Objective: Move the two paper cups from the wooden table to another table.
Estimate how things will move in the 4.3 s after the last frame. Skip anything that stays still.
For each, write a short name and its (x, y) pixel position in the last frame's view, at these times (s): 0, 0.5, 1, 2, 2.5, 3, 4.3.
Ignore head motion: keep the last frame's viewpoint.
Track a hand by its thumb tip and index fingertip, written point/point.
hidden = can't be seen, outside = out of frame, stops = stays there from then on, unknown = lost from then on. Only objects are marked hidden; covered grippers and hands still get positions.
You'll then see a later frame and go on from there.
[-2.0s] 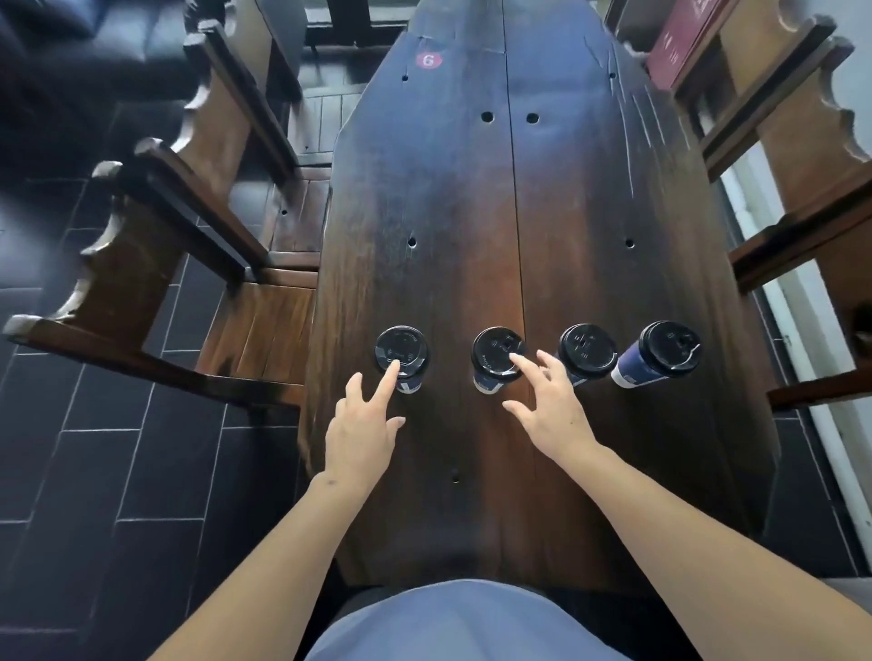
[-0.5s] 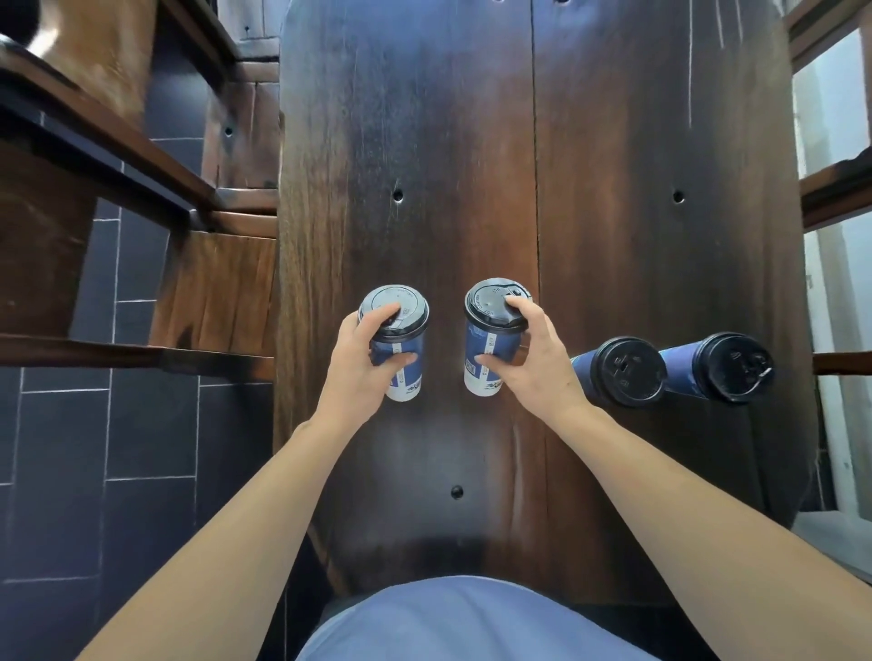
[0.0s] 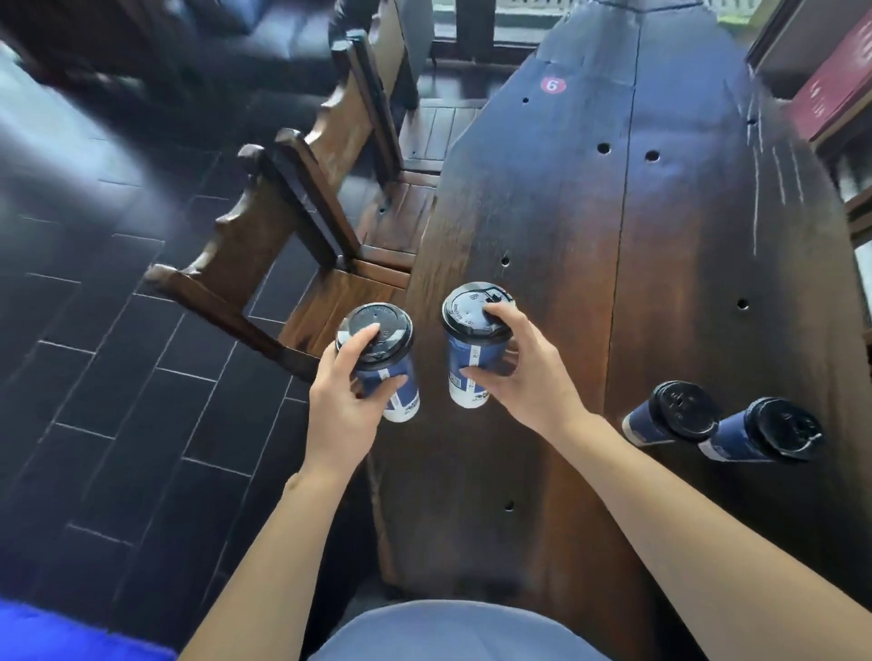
blue paper cup with black lid: (384, 360) outside outside outside outside outside outside
blue paper cup with black lid: (476, 342) (123, 413) outside outside outside outside outside
left hand: (398, 380)/(375, 326) (67, 499)/outside outside outside outside outside outside
right hand: (467, 375)/(485, 310) (149, 438)/(131, 358) outside outside outside outside outside

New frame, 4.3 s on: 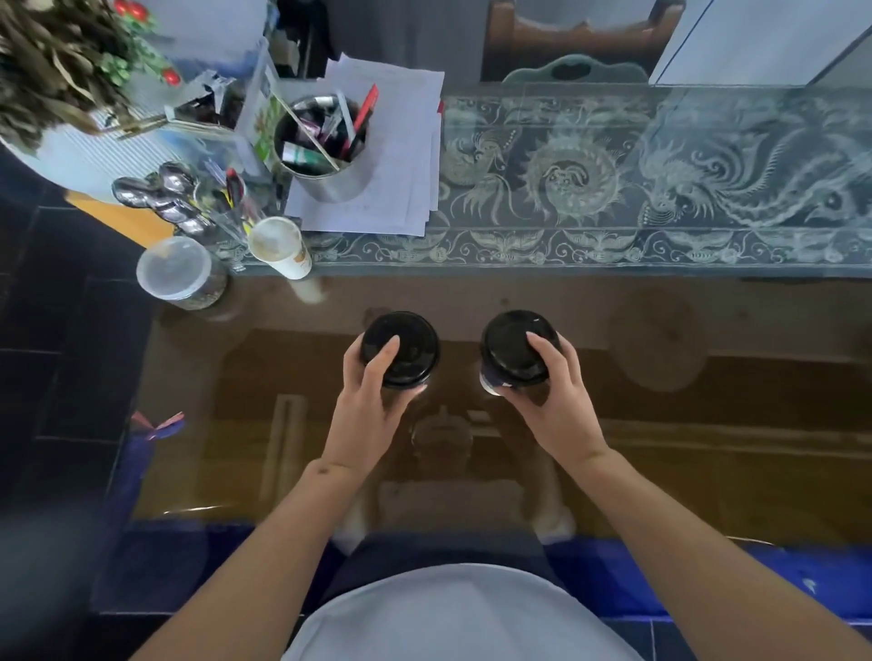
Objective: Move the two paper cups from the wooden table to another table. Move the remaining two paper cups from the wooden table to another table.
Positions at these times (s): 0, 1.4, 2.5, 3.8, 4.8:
left hand: (415, 390)/(395, 339) (419, 492)/(394, 432) outside outside outside
right hand: (501, 389)/(525, 338) (491, 493)/(506, 444) outside outside outside

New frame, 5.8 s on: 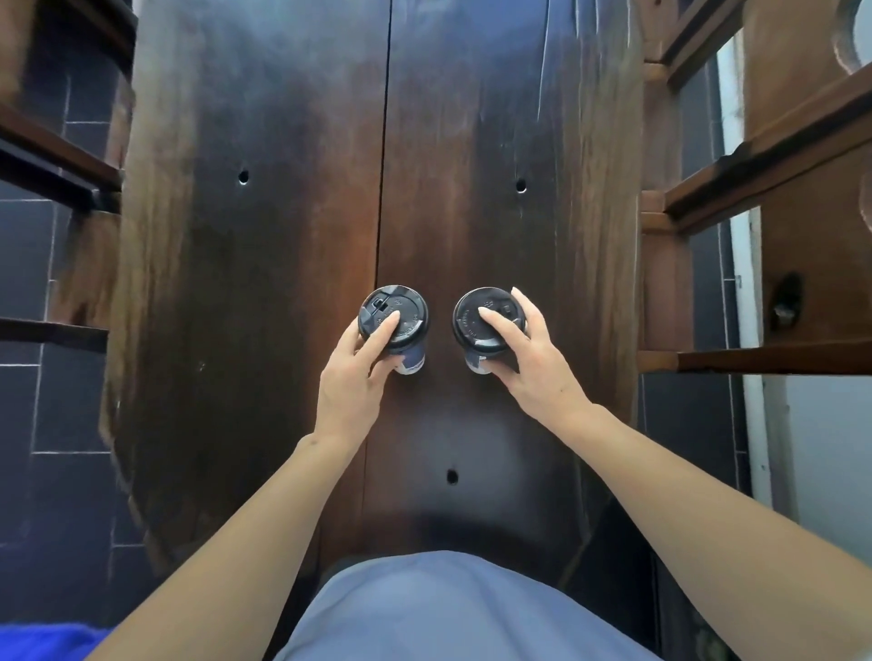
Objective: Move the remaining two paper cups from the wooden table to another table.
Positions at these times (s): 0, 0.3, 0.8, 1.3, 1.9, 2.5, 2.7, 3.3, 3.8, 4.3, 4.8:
blue paper cup with black lid: (395, 327) (400, 316) (400, 308) (317, 387) outside outside outside outside outside outside outside
blue paper cup with black lid: (486, 327) (485, 315) (484, 310) (450, 346) (36, 646) outside outside outside outside outside outside
left hand: (390, 360)/(386, 316) (400, 342)/(395, 293) (405, 326)/(402, 278) (339, 412)/(296, 361) outside outside outside outside outside outside outside
right hand: (489, 364)/(485, 315) (485, 349)/(485, 292) (474, 337)/(484, 281) (447, 382)/(454, 309) outside outside outside outside outside outside outside

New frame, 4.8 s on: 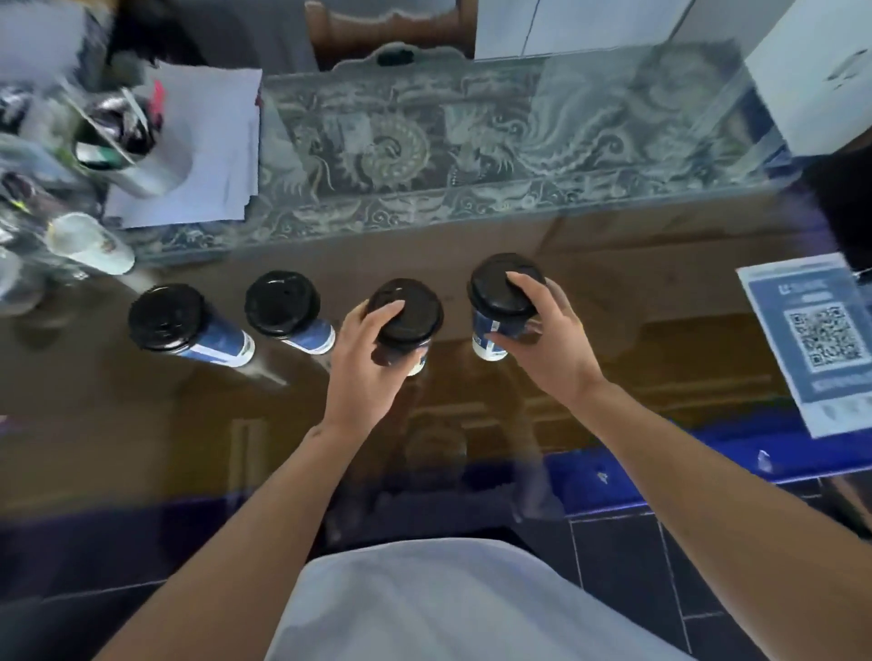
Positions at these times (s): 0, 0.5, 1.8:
blue paper cup with black lid: (406, 326) (417, 298) (416, 297)
blue paper cup with black lid: (501, 304) (511, 274) (510, 289)
left hand: (416, 352)/(397, 305) (429, 326)/(415, 281) (426, 340)/(399, 281)
right hand: (491, 338)/(505, 278) (503, 309)/(515, 255) (517, 322)/(529, 265)

